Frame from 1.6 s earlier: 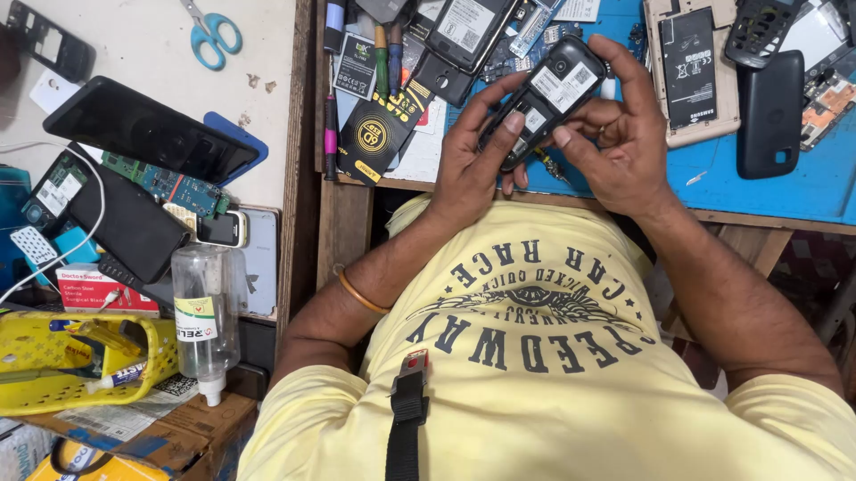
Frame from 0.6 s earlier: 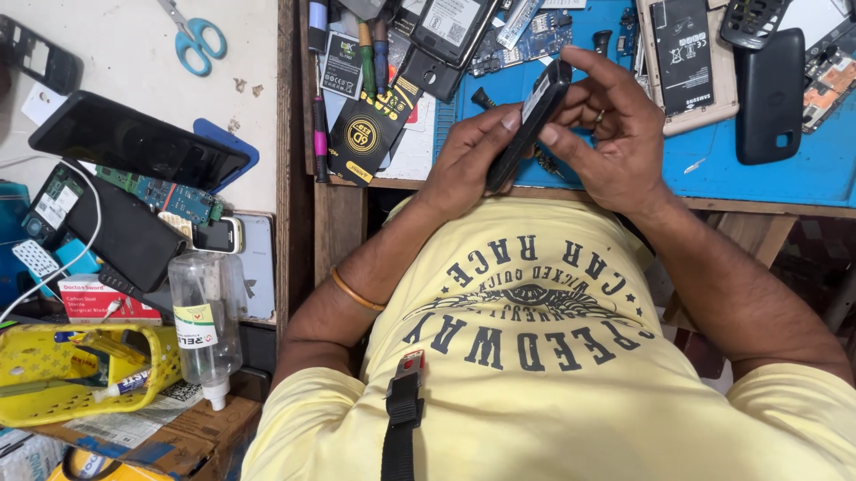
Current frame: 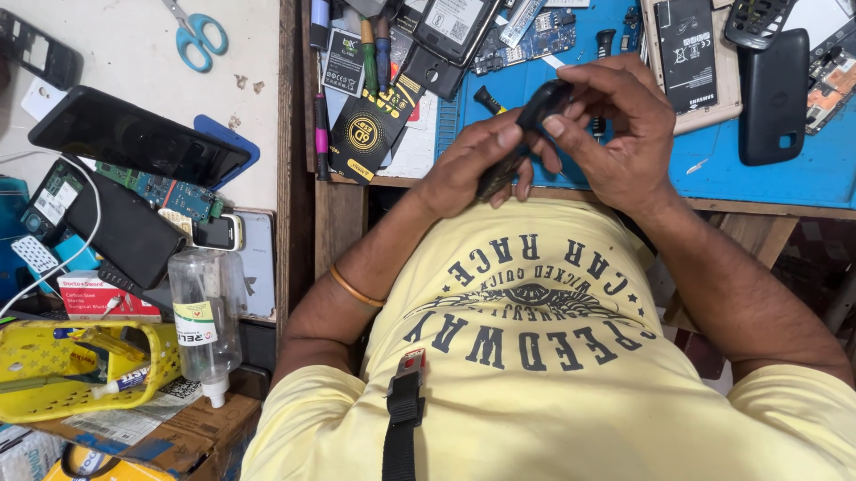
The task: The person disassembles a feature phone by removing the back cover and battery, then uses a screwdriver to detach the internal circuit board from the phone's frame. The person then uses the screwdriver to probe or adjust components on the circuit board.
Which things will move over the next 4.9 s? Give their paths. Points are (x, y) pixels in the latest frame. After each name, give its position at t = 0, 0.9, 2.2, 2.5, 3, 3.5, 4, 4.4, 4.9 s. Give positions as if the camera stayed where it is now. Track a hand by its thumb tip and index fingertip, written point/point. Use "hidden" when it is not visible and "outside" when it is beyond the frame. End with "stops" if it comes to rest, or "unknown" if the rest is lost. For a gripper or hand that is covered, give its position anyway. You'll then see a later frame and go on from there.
black feature phone body: (526, 134) (531, 128) (524, 140) (531, 147) (525, 126) (539, 126) (539, 121) (542, 117) (553, 109)
left hand: (508, 127)/(554, 115) (541, 162)/(536, 105) (543, 157)/(524, 127) (531, 153)/(527, 125) (500, 147)/(531, 104) (548, 165)/(542, 94) (532, 151)/(539, 90) (541, 152)/(541, 91) (539, 147)/(541, 84)
right hand: (552, 122)/(566, 82) (569, 126)/(569, 81) (581, 132)/(567, 112) (572, 142)/(564, 122) (561, 150)/(566, 96) (568, 124)/(569, 76) (567, 136)/(568, 72) (569, 139)/(568, 75) (550, 139)/(567, 64)

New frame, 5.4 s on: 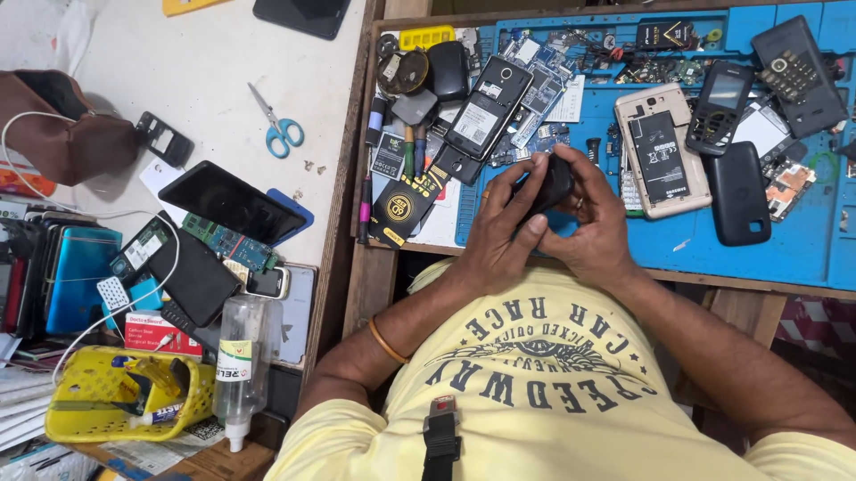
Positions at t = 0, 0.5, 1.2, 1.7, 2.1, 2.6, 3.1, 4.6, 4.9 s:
black feature phone body: (546, 187) (581, 122) (533, 147) (533, 164) (539, 146) (543, 151) (544, 172) (529, 177) (522, 186)
left hand: (541, 219)/(541, 161) (536, 137)/(554, 91) (527, 132)/(531, 88) (526, 133)/(534, 83) (580, 219)/(546, 86) (572, 187)/(555, 98) (569, 196)/(567, 127) (549, 207)/(565, 122) (512, 140)/(567, 145)
right hand: (528, 227)/(561, 149) (543, 169)/(621, 72) (540, 180)/(567, 157) (556, 166)/(557, 147) (560, 163)/(560, 148) (569, 163)/(569, 156) (566, 189)/(575, 177) (564, 154)/(582, 112) (555, 179)/(560, 141)

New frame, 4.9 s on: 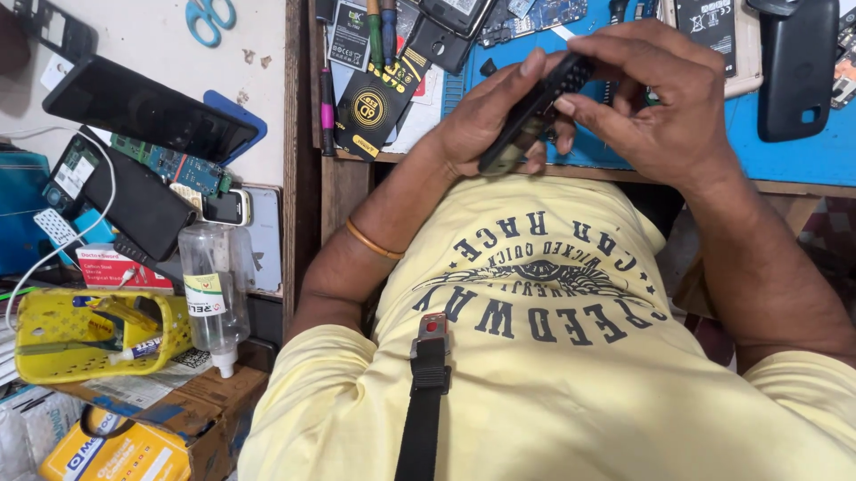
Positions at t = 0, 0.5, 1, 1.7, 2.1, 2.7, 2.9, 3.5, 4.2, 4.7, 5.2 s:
black feature phone body: (535, 114) (549, 67) (554, 69) (573, 78) (577, 84) (575, 77) (572, 107) (556, 93) (547, 101) (553, 66) (593, 12)
left hand: (528, 52)/(591, 62) (492, 29)/(520, 19) (490, 42)/(535, 21) (526, 108)/(529, 77) (557, 138)/(577, 48) (560, 131)/(569, 42) (554, 143)/(578, 70) (538, 127)/(563, 51) (517, 105)/(560, 63) (522, 78)/(573, 54) (557, 37)/outside
right hand: (575, 105)/(587, 54) (576, 111)/(573, 126) (569, 118)/(584, 124) (602, 93)/(634, 43) (622, 87)/(632, 36) (617, 93)/(632, 31) (620, 96)/(608, 78) (594, 125)/(593, 66) (589, 130)/(586, 92) (566, 127)/(581, 80) (563, 108)/(587, 20)

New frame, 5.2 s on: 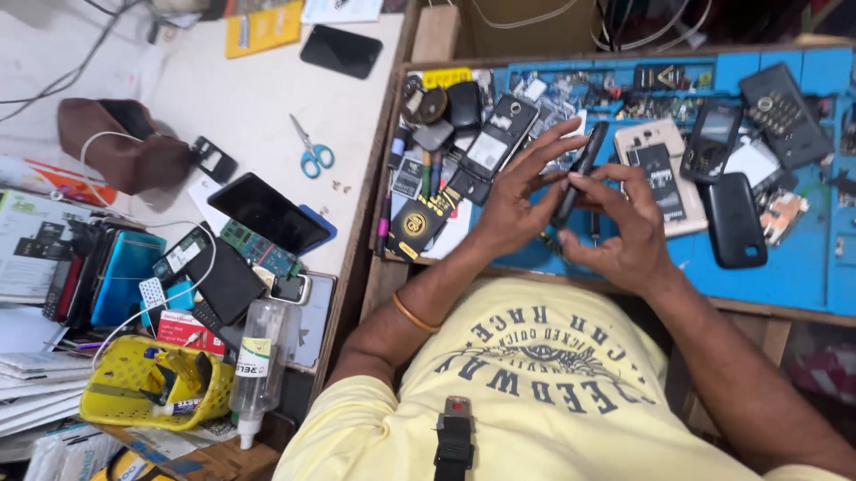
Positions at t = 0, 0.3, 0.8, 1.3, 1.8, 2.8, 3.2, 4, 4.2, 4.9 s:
black feature phone body: (579, 174) (565, 179) (550, 190) (552, 173) (559, 181) (553, 188) (558, 199) (566, 227) (567, 229) (596, 199)
left hand: (557, 186)/(581, 142) (550, 150)/(541, 103) (551, 133)/(554, 128) (547, 117)/(560, 119) (558, 116)/(566, 134) (542, 127)/(566, 146) (564, 151)/(577, 159) (584, 186)/(605, 177) (586, 189)/(604, 171) (582, 241)/(565, 181)
right hand: (565, 232)/(576, 178) (556, 239)/(568, 185) (546, 242)/(557, 200) (567, 227)/(572, 194) (566, 229)/(572, 203) (568, 235)/(569, 224) (574, 227)/(578, 222) (579, 220)/(591, 197) (580, 229)/(608, 168) (622, 218)/(643, 166)

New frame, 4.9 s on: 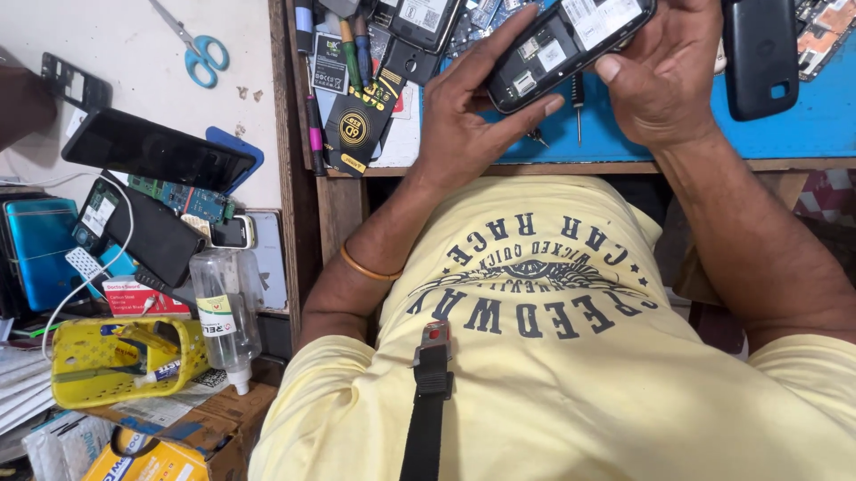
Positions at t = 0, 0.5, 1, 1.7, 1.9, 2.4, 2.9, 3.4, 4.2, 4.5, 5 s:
black feature phone body: (568, 44) (555, 47) (549, 43) (555, 17) (567, 15) (560, 46) (574, 4) outside outside outside (563, 3)
left hand: (554, 111)/(524, 25) (543, 105)/(516, 21) (525, 94)/(497, 17) (190, 79)/(28, 63) (25, 82)/outside unknown
right hand: (607, 67)/outside (597, 64)/outside (582, 45)/(590, 1) (586, 50)/(626, 19) (587, 49)/(624, 12) (602, 56)/outside (621, 10)/outside outside (596, 30)/outside (572, 54)/outside (559, 92)/outside

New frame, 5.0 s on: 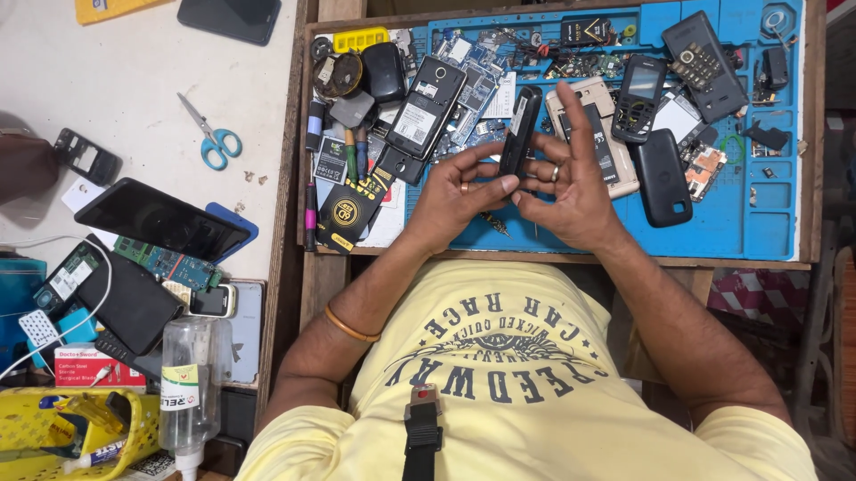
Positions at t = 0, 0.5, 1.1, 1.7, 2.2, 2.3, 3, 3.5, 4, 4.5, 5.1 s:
black feature phone body: (518, 138) (520, 151) (520, 156) (429, 284) (429, 284) (429, 284) (469, 237) (489, 159) (473, 172) (463, 175) (462, 172)
phone front cover with keypad: hidden hidden hidden (510, 186) (499, 162) stops
left hand: (507, 185)/(507, 148) (510, 216)/(506, 153) (510, 222)/(501, 158) (477, 189)/(486, 194) (439, 163)/(449, 155) (428, 161)/(439, 149) (424, 145)/(451, 141) (470, 176)/(478, 157) (431, 171)/(476, 134) (421, 151)/(479, 139) (427, 156)/(479, 141)
right hand: (516, 195)/(561, 92) (519, 193)/(546, 97) (520, 197)/(544, 100) (518, 208)/(518, 146) (528, 169)/(528, 123) (516, 176)/(515, 155) (491, 236)/(492, 220) (515, 186)/(513, 161) (484, 213)/(484, 190) (475, 236)/(493, 204) (483, 231)/(496, 202)

